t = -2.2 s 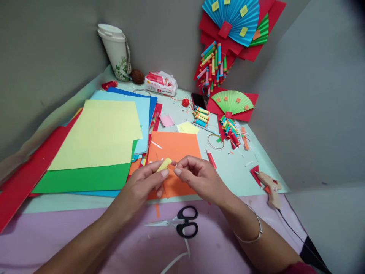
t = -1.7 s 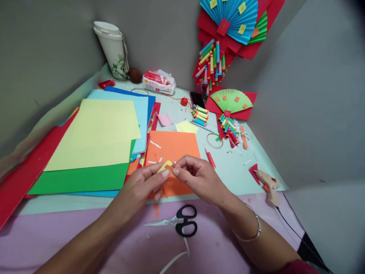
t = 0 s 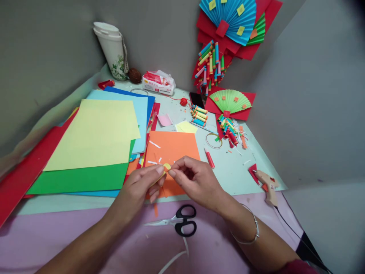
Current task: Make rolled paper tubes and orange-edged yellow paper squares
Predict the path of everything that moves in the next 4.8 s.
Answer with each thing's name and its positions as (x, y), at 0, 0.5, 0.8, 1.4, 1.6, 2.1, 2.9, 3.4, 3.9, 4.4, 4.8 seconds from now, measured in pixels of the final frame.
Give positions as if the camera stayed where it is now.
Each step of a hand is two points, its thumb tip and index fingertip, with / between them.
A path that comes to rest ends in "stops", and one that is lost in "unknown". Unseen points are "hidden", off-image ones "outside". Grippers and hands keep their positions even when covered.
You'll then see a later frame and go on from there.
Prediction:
orange paper strip: (168, 172) (169, 171) (169, 173) (170, 175) (171, 173) (172, 171) (174, 169) (173, 168) stops
left hand: (165, 167)/(158, 187) (165, 168)/(163, 174) (166, 168)/(165, 177) (169, 172)/(169, 179) (170, 174)/(169, 178) (170, 172)/(170, 176) (174, 171)/(174, 176) (167, 168)/(170, 173) (172, 170)/(168, 168) (172, 170)/(171, 169) (171, 169)/(173, 173)
right hand: (170, 173)/(171, 175) (168, 172)/(172, 175) (169, 175)/(173, 177) (171, 177)/(174, 179) (171, 176)/(174, 178) (174, 174)/(178, 175) (175, 172)/(180, 172) stops

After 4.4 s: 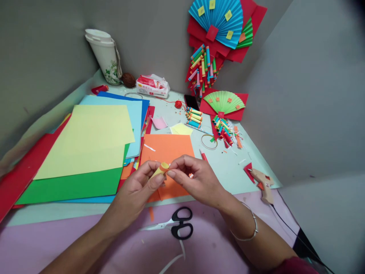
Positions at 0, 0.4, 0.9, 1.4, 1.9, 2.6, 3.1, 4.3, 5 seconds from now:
yellow paper tube: (159, 172) (162, 171) (163, 170) (161, 170) (161, 170) (162, 172) (158, 178) (158, 177) (159, 180)
left hand: (165, 173)/(165, 172) (164, 173)/(166, 177) (164, 171)/(170, 176) (164, 174)/(164, 185) (162, 173)/(164, 174) (163, 174)/(168, 175) (169, 176)/(168, 171) (166, 178)/(165, 172) (169, 178)/(169, 175)

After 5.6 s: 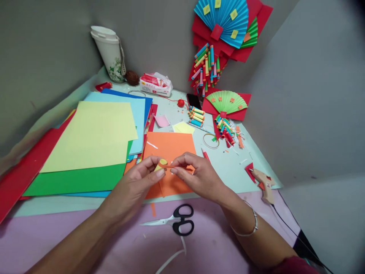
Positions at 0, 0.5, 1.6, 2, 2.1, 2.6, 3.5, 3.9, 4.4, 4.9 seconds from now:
yellow paper tube: (160, 166) (155, 171) (141, 162) (137, 161) (140, 162) (150, 168) (159, 172) (159, 172) (144, 160) (153, 169)
black-handled scissors: (172, 219) (172, 219) (166, 221) (176, 188) (175, 185) (168, 188) (170, 189) (170, 189) (178, 199) (176, 211)
orange paper strip: (168, 167) (169, 166) (160, 162) (158, 164) (159, 165) (167, 160) (173, 157) (179, 154) (159, 178) (149, 211)
left hand: (166, 169)/(166, 164) (160, 159)/(163, 160) (146, 153)/(147, 153) (141, 148)/(143, 148) (142, 149)/(144, 150) (151, 155)/(150, 154) (157, 162)/(156, 162) (158, 162)/(156, 162) (144, 151)/(145, 149) (153, 155)/(156, 155)
right hand: (172, 171)/(171, 168) (179, 164)/(179, 158) (183, 226)/(175, 228) (183, 207)/(174, 185) (179, 206)/(172, 183) (173, 207)/(165, 185) (174, 203)/(168, 182) (174, 202)/(168, 182) (190, 212)/(179, 204) (165, 198)/(166, 174)

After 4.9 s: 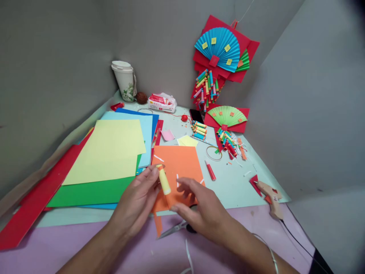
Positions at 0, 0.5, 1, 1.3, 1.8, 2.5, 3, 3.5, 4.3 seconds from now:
yellow paper tube: (164, 180) (172, 180) (175, 176) (174, 175) (174, 176) (173, 172) (174, 173) (169, 179) (168, 185)
left hand: (164, 168)/(166, 168) (167, 175)/(161, 172) (167, 176)/(163, 178) (163, 173)/(163, 178) (166, 175)/(164, 178) (162, 171)/(162, 174) (162, 170)/(161, 165) (174, 180)/(170, 176) (176, 184)/(173, 181)
right hand: (173, 210)/(174, 186) (173, 188)/(170, 178) (181, 181)/(175, 175) (181, 179)/(177, 173) (180, 181)/(177, 175) (179, 179)/(181, 169) (181, 179)/(182, 172) (179, 179)/(179, 172) (176, 184)/(176, 182)

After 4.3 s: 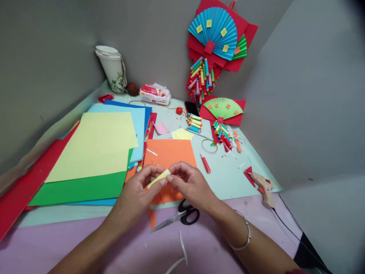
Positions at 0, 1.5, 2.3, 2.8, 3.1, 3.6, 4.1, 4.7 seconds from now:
yellow paper tube: (159, 179) (172, 178) (170, 177) (169, 166) (170, 166) (170, 164) stops
left hand: (168, 178)/(165, 175) (164, 175)/(162, 176) (169, 179)/(166, 182) (161, 173)/(160, 179) (162, 178)/(162, 180) stops
right hand: (168, 178)/(169, 176) (170, 175)/(167, 175) (172, 172)/(170, 174) (173, 179)/(168, 182) (169, 179)/(165, 181) stops

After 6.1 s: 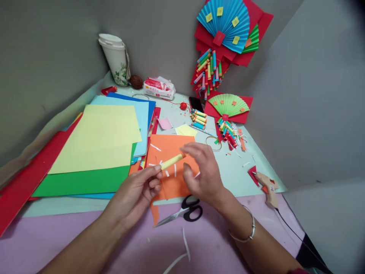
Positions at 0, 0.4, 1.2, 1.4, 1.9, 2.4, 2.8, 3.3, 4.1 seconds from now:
yellow paper tube: (172, 161) (172, 166) (173, 163) (175, 162) (182, 164) (183, 166) (177, 175) (174, 175) (164, 170)
white tape backing strip: (160, 164) (161, 164) (165, 168) (166, 167) (175, 169) (175, 168) (181, 160) (179, 160) (169, 155)
left hand: (162, 170)/(160, 170) (165, 167)/(164, 172) (171, 171)/(167, 174) (170, 170)/(165, 175) (168, 170)/(164, 173) (167, 170)/(169, 161) (172, 175)/(173, 169) (172, 173)/(172, 170) (170, 171)/(168, 169)
right hand: (188, 165)/(179, 151) (178, 169)/(171, 165) (176, 165)/(173, 164) (180, 161)/(174, 163) (186, 158)/(177, 161) (183, 161)/(183, 166) (174, 171)/(174, 176) (174, 169)/(169, 175) (177, 166)/(171, 174)

